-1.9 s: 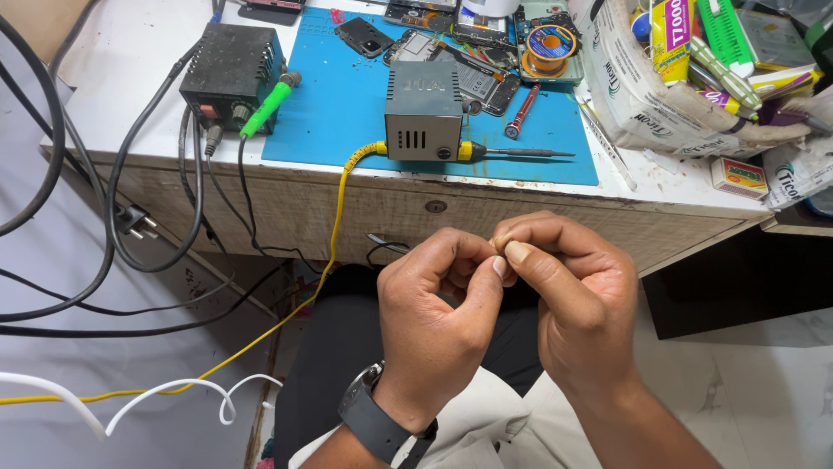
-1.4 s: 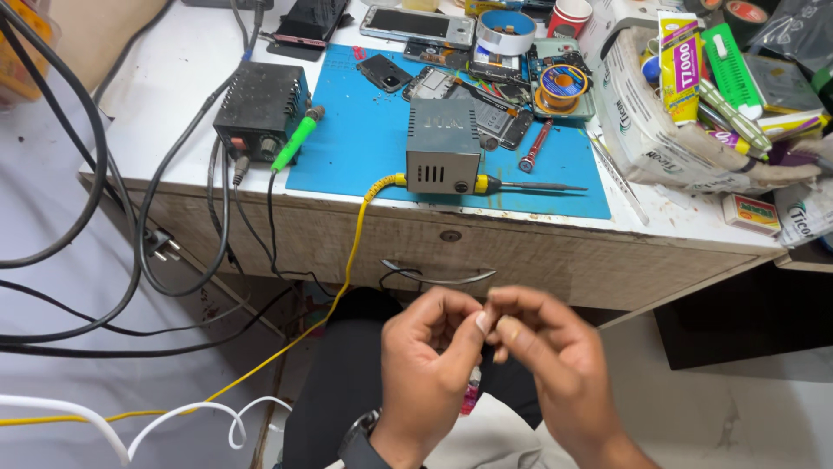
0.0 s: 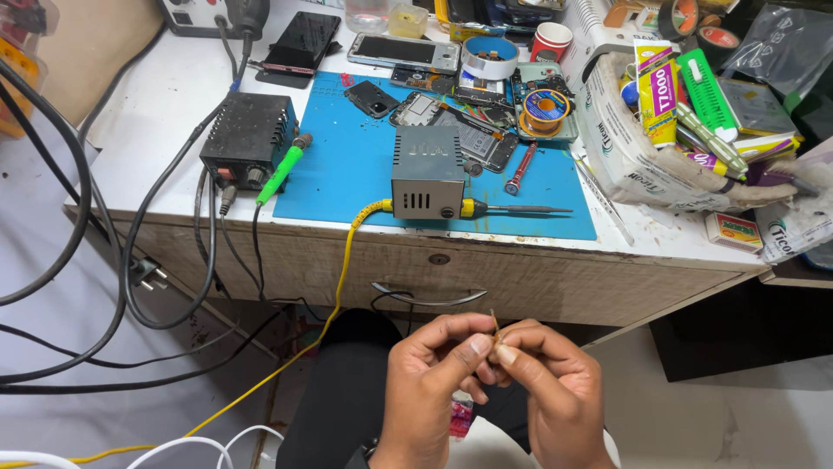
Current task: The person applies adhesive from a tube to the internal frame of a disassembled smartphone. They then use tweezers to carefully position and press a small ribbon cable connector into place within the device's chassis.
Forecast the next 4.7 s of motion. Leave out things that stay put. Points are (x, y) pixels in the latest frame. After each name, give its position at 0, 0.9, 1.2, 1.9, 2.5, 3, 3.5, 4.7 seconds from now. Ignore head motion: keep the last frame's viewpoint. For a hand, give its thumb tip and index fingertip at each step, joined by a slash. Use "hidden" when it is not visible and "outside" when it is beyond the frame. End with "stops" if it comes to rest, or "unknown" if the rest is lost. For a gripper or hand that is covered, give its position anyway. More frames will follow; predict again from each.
small ribbon cable: (496, 327) (599, 233) hidden hidden hidden hidden hidden hidden
grey metal power supply box: (428, 172) (428, 172) (428, 172) (428, 172) (430, 177) (434, 159) (228, 50) (153, 90)
yellow soldering iron: (467, 208) (467, 208) (467, 208) (467, 208) (471, 212) (460, 220) (415, 241) (86, 105)
left hand: (483, 340)/(492, 323) (403, 331)/(404, 306) (383, 329)/(385, 304) (366, 255)/(360, 227) (383, 224)/(378, 205) (379, 224)/(373, 230) (338, 278)/(331, 279) (14, 170)/outside
right hand: (511, 353)/(500, 352) (610, 239)/(608, 251) (641, 245)/(641, 251) (480, 183)/(472, 142) (426, 215)/(398, 106) (437, 187)/(396, 56) (239, 82)/outside unknown

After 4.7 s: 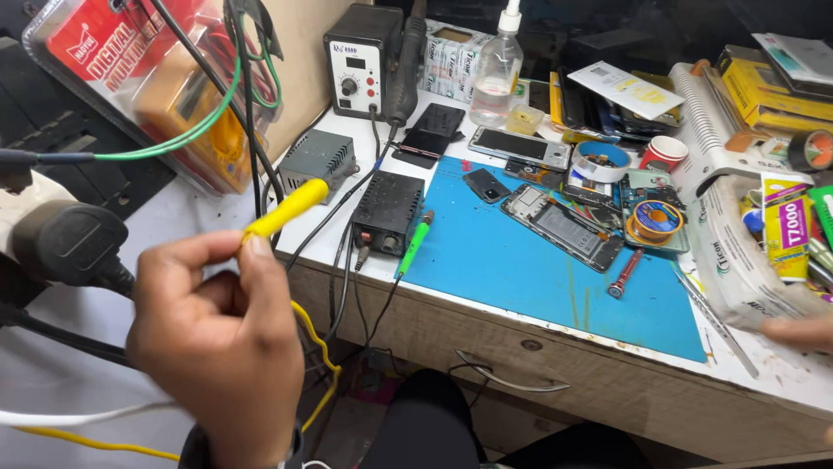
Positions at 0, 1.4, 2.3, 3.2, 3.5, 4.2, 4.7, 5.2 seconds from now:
yellow soldering iron: (307, 195) (321, 186) (329, 193) stops
disassembled smartphone with exposed battery: (562, 227) (562, 227) (562, 227) (548, 213) (549, 216) (554, 242) (558, 252) (560, 264)
left hand: (257, 241)/(236, 251) (278, 212)/(267, 221) (433, 391)/(422, 359) unknown

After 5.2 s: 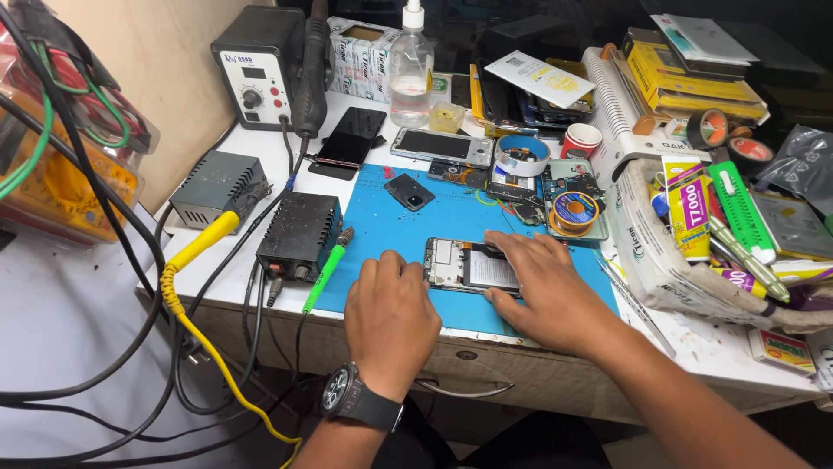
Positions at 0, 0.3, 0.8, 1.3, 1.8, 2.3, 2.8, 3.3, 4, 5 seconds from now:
disassembled smartphone with exposed battery: (482, 267) (481, 267) (481, 266) (480, 269) (460, 276) (468, 271) stops
yellow T7000 adhesive tube: (689, 207) (689, 207) (689, 207) (689, 207) (689, 207) (689, 207) (689, 207) (689, 207) (663, 206) (738, 183)
red precision screwdriver: (551, 269) (551, 269) (551, 269) (551, 269) (551, 269) (559, 252) (567, 271) stops
left hand: (424, 287)/(420, 281) (421, 289)/(417, 285) (415, 252)/(414, 246) (438, 270)/(439, 245) (433, 319)/(423, 278) (427, 317)/(426, 287) (425, 319)/(426, 290) (425, 324)/(426, 293) (413, 324)/(419, 293) (422, 377)/(421, 337)
right hand: (490, 295)/(493, 235) (490, 297)/(493, 243) (487, 295)/(492, 248) (482, 292)/(493, 244) (461, 299)/(470, 243) (560, 303)/(552, 289) (574, 310)/(570, 287) (489, 193)/(493, 137) (663, 222)/(698, 161) (735, 179)/(736, 167)

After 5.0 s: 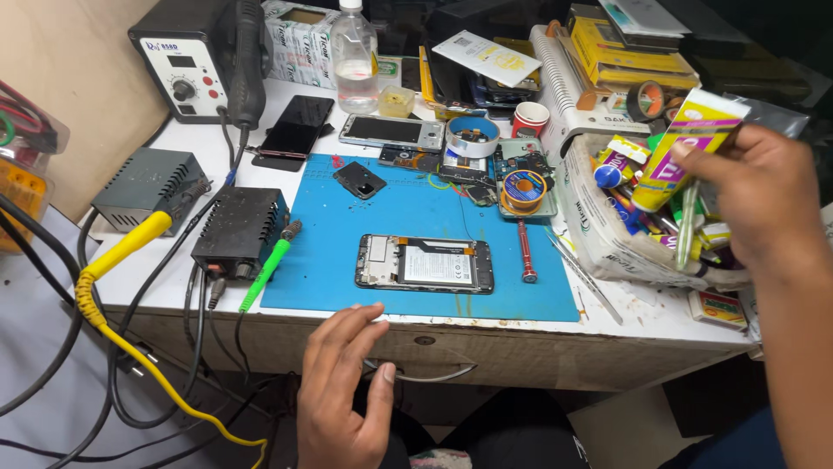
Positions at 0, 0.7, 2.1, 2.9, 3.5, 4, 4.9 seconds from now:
yellow T7000 adhesive tube: (682, 151) (723, 252) (524, 227) (482, 220) (466, 225) (469, 231) (475, 234)
blue adhesive tube cap: hidden (611, 296) (389, 332) hidden hidden hidden hidden
left hand: (386, 366)/(382, 327) (448, 411)/(444, 359) (401, 328)/(388, 328) (373, 304)/(380, 275) (383, 329)/(385, 284) (385, 340)/(391, 295) (384, 333)/(390, 294)
right hand: (680, 148)/(681, 136) (743, 253)/(747, 220) (525, 234)/(517, 234) (481, 223)/(480, 227) (460, 232)/(466, 238) (463, 236)/(469, 242) (465, 236)/(472, 239)

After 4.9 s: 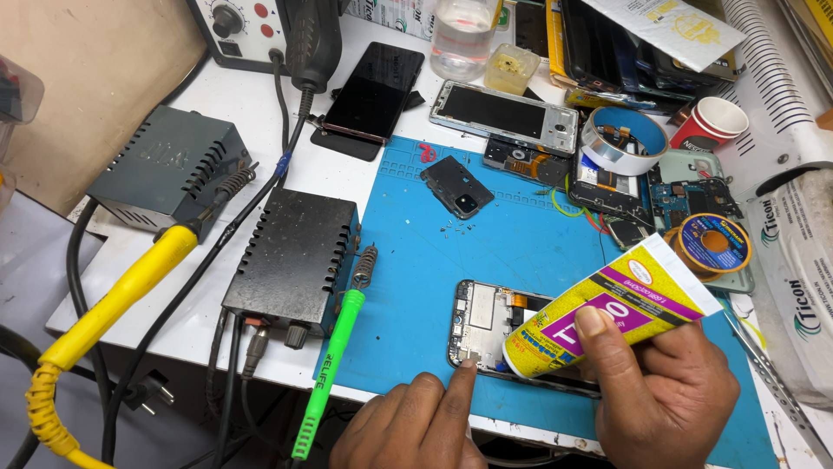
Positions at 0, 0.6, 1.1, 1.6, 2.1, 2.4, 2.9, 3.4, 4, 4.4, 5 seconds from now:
disassembled smartphone with exposed battery: (531, 336) (530, 336) (532, 336) (535, 339) (536, 358) stops
yellow T7000 adhesive tube: (605, 311) (615, 315) (613, 320) (681, 328) outside outside outside outside outside outside outside
left hand: (447, 420)/(460, 365) (459, 410)/(462, 369) (463, 406)/(461, 372) (449, 417)/(461, 374) outside outside outside outside outside outside outside
right hand: (592, 314)/(597, 316) (598, 319)/(609, 321) (592, 329)/(605, 316) (674, 332)/(670, 324) (829, 411)/(771, 360) outside/(690, 428) outside outside outside outside outside/(739, 440)

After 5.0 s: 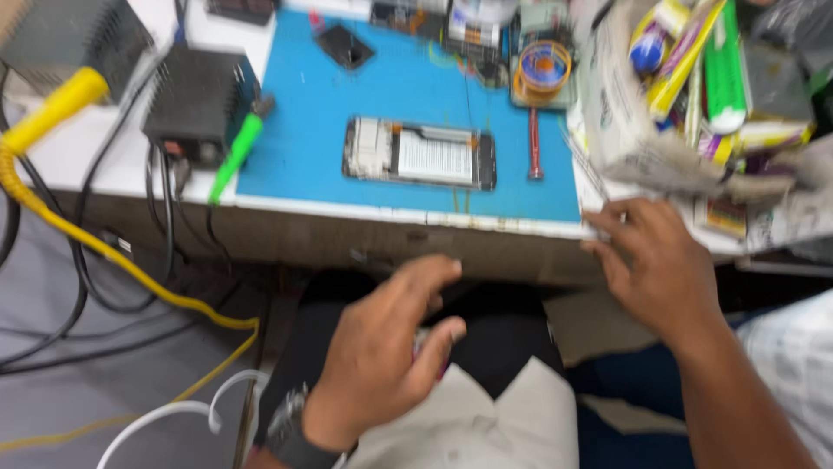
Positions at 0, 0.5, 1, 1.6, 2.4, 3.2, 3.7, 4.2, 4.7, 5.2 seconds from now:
small ribbon cable: hidden (600, 243) (499, 265) (402, 237) (404, 221) (452, 345) (445, 342) (444, 270) (444, 195) (443, 117)
yellow T7000 adhesive tube: (685, 59) (685, 59) (685, 59) (685, 59) (685, 59) (685, 59) (685, 59) (683, 36) (749, 80) (592, 305)
blue adhesive tube cap: hidden hidden hidden hidden hidden hidden hidden hidden (634, 186) (481, 307)
left hand: (460, 333)/(452, 278) (469, 344)/(459, 288) (483, 266)/(489, 282) (392, 231)/(393, 244) (386, 224)/(400, 230) (447, 339)/(449, 333) (434, 327)/(432, 333) (428, 162)/(423, 169) (431, 85)/(430, 74) (467, 311)/(471, 307)
right hand: (591, 253)/(590, 221) (616, 254)/(616, 245) (531, 272)/(518, 263) (445, 181)/(431, 160) (449, 233)/(438, 212) (463, 351)/(462, 349) (518, 291)/(515, 270) (687, 47)/(687, 35) (740, 111)/(814, 52) (588, 309)/(586, 269)

